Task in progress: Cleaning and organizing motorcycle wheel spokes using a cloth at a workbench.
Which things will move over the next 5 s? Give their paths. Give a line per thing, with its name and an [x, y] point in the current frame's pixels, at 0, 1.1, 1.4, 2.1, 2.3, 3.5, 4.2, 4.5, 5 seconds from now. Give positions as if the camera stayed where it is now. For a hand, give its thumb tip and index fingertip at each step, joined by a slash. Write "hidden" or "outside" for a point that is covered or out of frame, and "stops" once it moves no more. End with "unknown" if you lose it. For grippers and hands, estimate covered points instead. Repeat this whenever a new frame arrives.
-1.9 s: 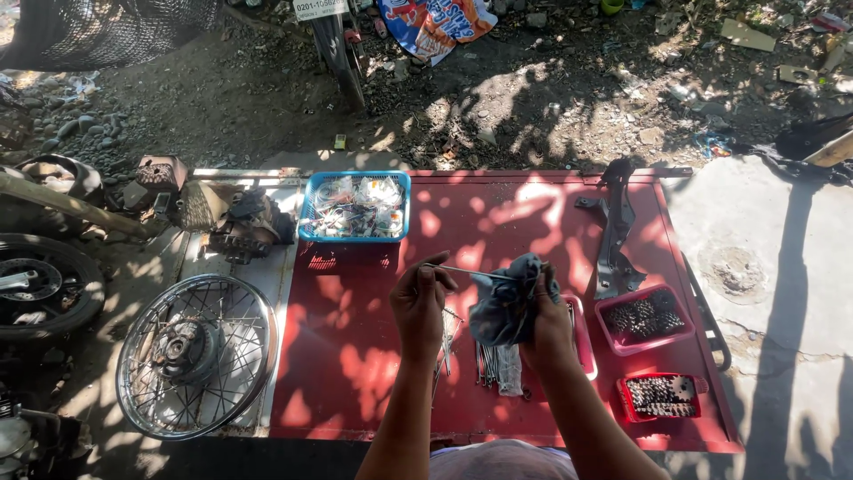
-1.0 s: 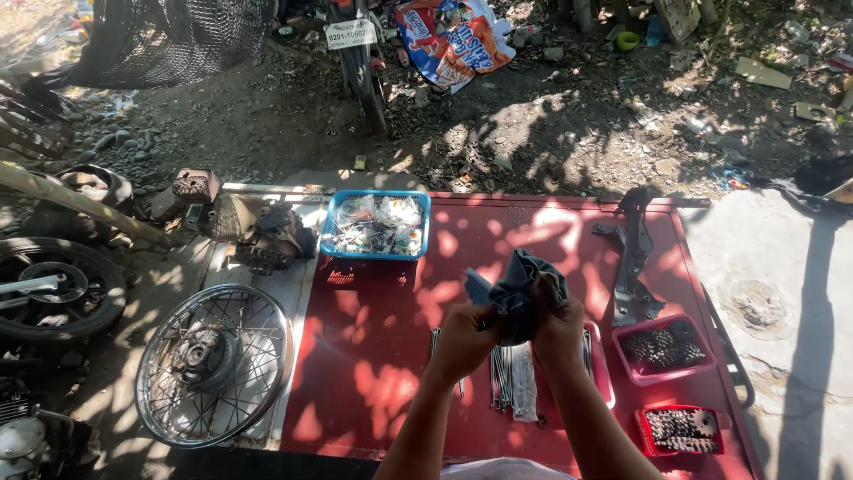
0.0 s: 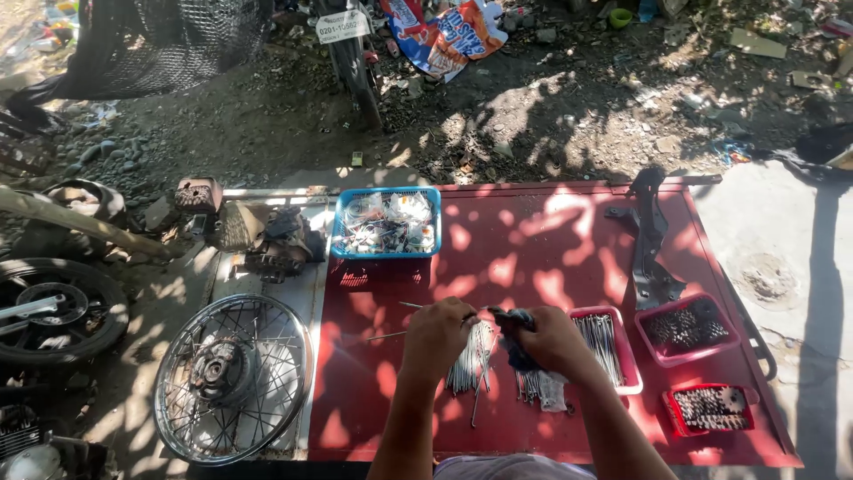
blue cloth rag: [517, 336] [528, 323] [572, 312] [623, 368] [642, 362] [619, 376] [559, 422] [551, 433] [530, 414]
metal wheel spoke: [446, 311] [499, 329] [517, 318] [595, 305] [605, 316] [587, 352] hidden hidden hidden
left hand: [475, 321]/[473, 318] [505, 332]/[507, 331] [530, 312]/[537, 328] [587, 292]/[606, 302] [590, 292]/[611, 293] [612, 362]/[590, 366] [537, 396]/[546, 424] [521, 418]/[520, 420] [517, 379]/[515, 385]
right hand: [510, 335]/[520, 348] [531, 310]/[540, 342] [590, 299]/[586, 298] [602, 349]/[606, 351] [627, 362]/[624, 361] [603, 360]/[612, 359] [549, 410]/[542, 404] [539, 408]/[541, 404] [524, 395]/[527, 389]

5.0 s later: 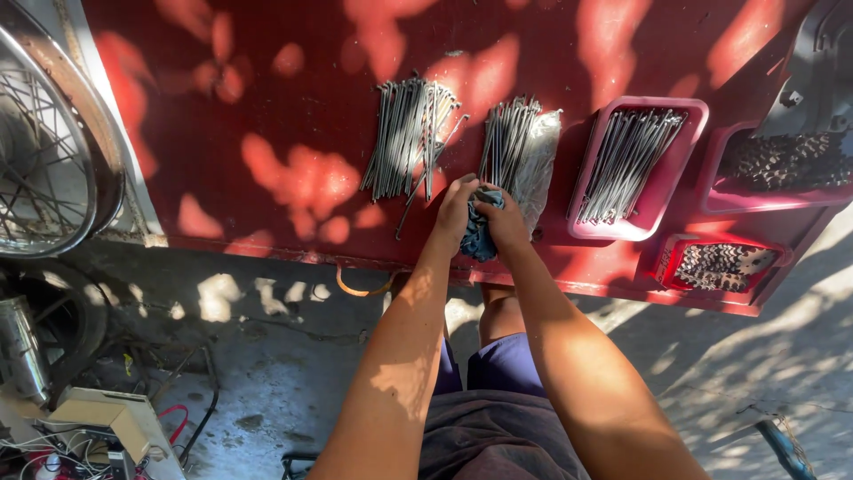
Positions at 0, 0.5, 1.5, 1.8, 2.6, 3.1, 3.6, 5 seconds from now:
blue cloth rag: [480, 224] [491, 233] [641, 324] [630, 397] outside outside outside [689, 354]
metal wheel spoke: hidden [454, 164] [631, 249] [491, 370] [311, 357] [413, 403] [395, 193] hidden
metal wheel spoke: hidden [470, 164] [632, 208] [460, 336] [226, 288] hidden hidden hidden
left hand: [475, 178]/[473, 173] [483, 185]/[482, 182] [636, 280]/[657, 285] [465, 352]/[505, 386] [279, 335]/[383, 374] [419, 332]/[513, 407] [446, 260]/[567, 283] unknown
right hand: [478, 201]/[488, 184] [484, 208]/[494, 193] [672, 322]/[638, 222] [601, 387]/[621, 316] outside outside outside outside

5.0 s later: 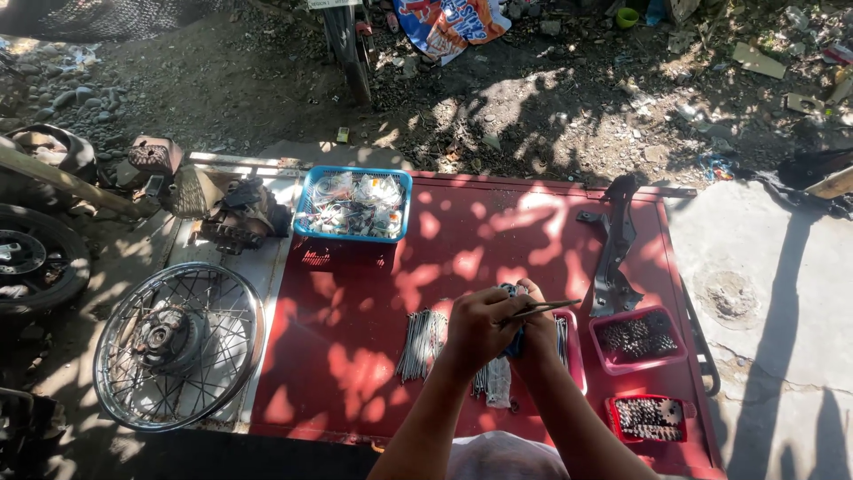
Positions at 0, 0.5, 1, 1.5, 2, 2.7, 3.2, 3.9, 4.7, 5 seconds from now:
blue cloth rag: [514, 320] [527, 289] [561, 325] [506, 349] [562, 322] [523, 350] [533, 316] [532, 326] [537, 293] [504, 331]
metal wheel spoke: [536, 311] [550, 348] [507, 295] [494, 267] [524, 342] [484, 261] [576, 254] [469, 273] [466, 256] [492, 260]
metal wheel spoke: [544, 305] [572, 353] [472, 300] [474, 297] [477, 293] [446, 255] [466, 257] [445, 257] [438, 253] [471, 254]
left hand: [529, 310]/[530, 303] [545, 325]/[549, 316] [516, 295]/[509, 292] [525, 304]/[522, 295] [548, 319]/[546, 317] [484, 262]/[494, 271] [531, 299]/[522, 290] [496, 277]/[505, 277] [483, 268]/[484, 281] [512, 285]/[506, 299]
right hand: [520, 286]/[518, 277] [543, 284]/[544, 268] [589, 301]/[565, 275] [505, 313]/[497, 300] [577, 288]/[560, 270] [522, 310]/[502, 288] [541, 281]/[544, 282] [542, 296]/[549, 287] [560, 276]/[556, 252] [501, 306]/[506, 281]

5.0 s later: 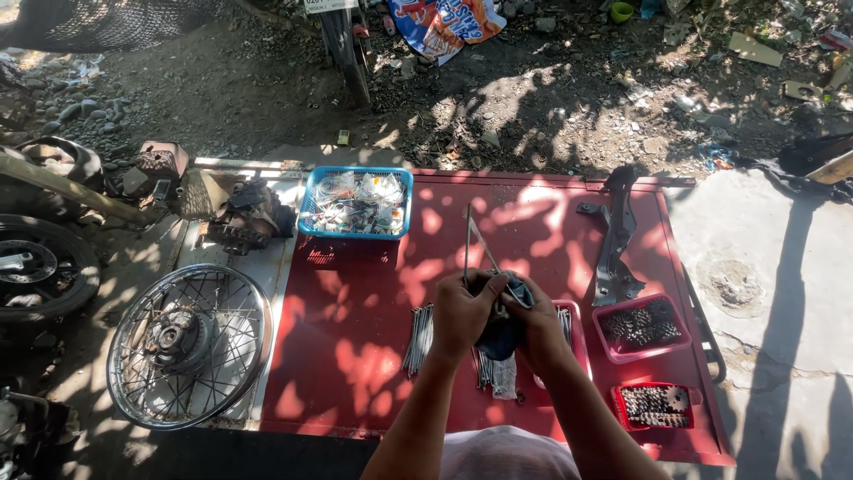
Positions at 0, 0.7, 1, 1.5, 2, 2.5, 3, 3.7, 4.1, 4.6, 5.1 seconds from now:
blue cloth rag: [501, 324] [512, 294] [527, 286] [544, 283] [524, 299] [531, 300] [546, 301] [534, 313] [514, 325] [489, 335] [519, 329]
metal wheel spoke: [488, 253] [511, 250] [527, 257] [573, 269] [566, 267] [571, 253] [584, 272] [539, 288] [529, 299] [520, 304] [483, 328]
metal wheel spoke: [467, 247] [512, 257] [508, 281] [505, 264] [513, 257] [533, 264] [537, 295] [517, 298] [508, 306] [472, 302] [425, 337]
left hand: [507, 276]/[502, 291] [505, 291]/[499, 314] [519, 302]/[504, 320] [512, 288]/[517, 300] [517, 284]/[509, 314] [530, 305]/[517, 321] [528, 310]/[519, 314] [517, 314]/[512, 328] [506, 329]/[493, 346] [467, 337]/[448, 360] [443, 335]/[449, 347]
right hand: [498, 299]/[502, 274] [517, 281]/[513, 283] [531, 274]/[526, 283] [549, 277]/[552, 277] [528, 291]/[525, 289] [544, 288]/[540, 301] [576, 282]/[553, 281] [549, 291]/[536, 299] [522, 317]/[511, 327] [506, 315]/[498, 312] [552, 301]/[536, 317]

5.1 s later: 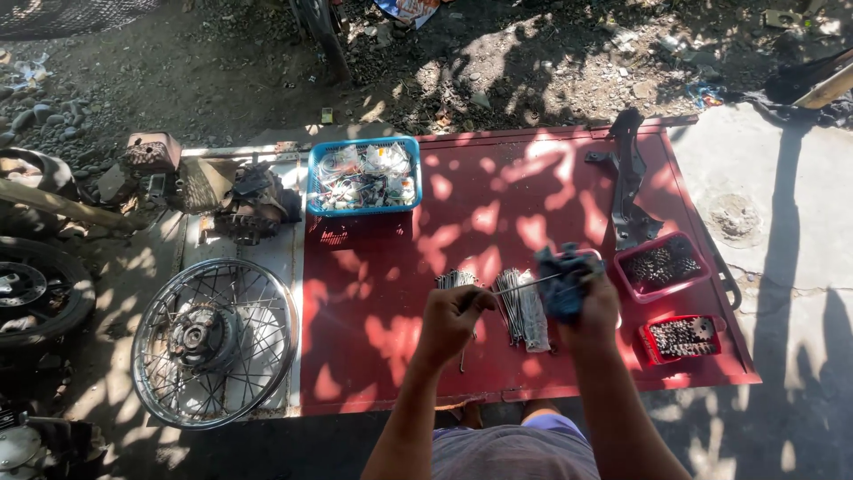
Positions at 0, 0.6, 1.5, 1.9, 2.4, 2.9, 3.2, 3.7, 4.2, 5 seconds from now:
blue cloth rag: [562, 281] [613, 274] [598, 293] [592, 294] [603, 289] [579, 252] [625, 220] [622, 241] [640, 213] [658, 194]
metal wheel spoke: [526, 285] [518, 274] [569, 254] hidden hidden hidden hidden hidden hidden hidden
metal wheel spoke: [469, 304] [447, 241] [563, 265] [564, 273] [550, 257] [574, 239] [624, 208] [636, 214] [621, 210] [618, 213]
left hand: [487, 299]/[496, 310] [466, 260]/[462, 293] [573, 264]/[576, 276] [573, 266]/[573, 277] [546, 272]/[554, 266] [557, 270]/[549, 287] [580, 256]/[588, 275] [591, 258]/[592, 261] [570, 251]/[570, 258] [574, 251]/[579, 255]
right hand: [592, 248]/[579, 267] [625, 268]/[628, 236] [589, 273]/[587, 278] [586, 278]/[589, 280] [595, 255]/[586, 258] [579, 230]/[572, 245] [611, 234]/[618, 198] [615, 221]/[592, 214] [631, 211]/[626, 198] [652, 192]/[650, 181]

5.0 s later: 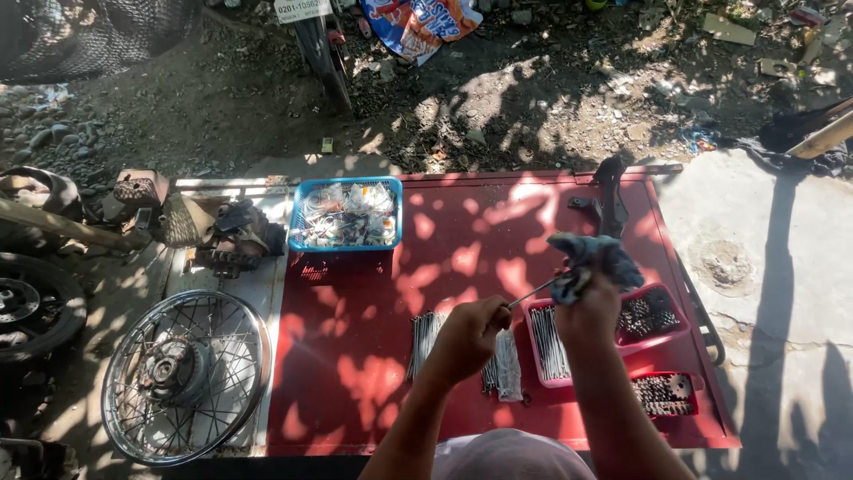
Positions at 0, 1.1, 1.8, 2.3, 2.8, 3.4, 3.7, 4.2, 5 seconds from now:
blue cloth rag: [592, 265] [614, 261] [594, 279] [568, 305] [491, 356] [567, 283] [588, 273] [593, 277] [562, 291]
metal wheel spoke: [549, 284] [544, 287] [522, 285] [485, 286] [486, 267] [533, 302] [531, 295] [528, 291] [528, 305]
left hand: [502, 321]/[507, 325] [488, 316]/[492, 315] [474, 289]/[483, 303] [420, 274]/[443, 292] [484, 296]/[487, 278] [504, 312]/[502, 338] [485, 312]/[490, 332] [479, 311]/[482, 326] [503, 320]/[503, 329]
right hand: [587, 262]/[584, 252] [607, 274]/[609, 248] [584, 268]/[592, 266] [549, 286]/[544, 297] [501, 367]/[495, 361] [572, 277]/[573, 274] [601, 265]/[598, 268] [599, 265]/[597, 270] [550, 278]/[556, 281]

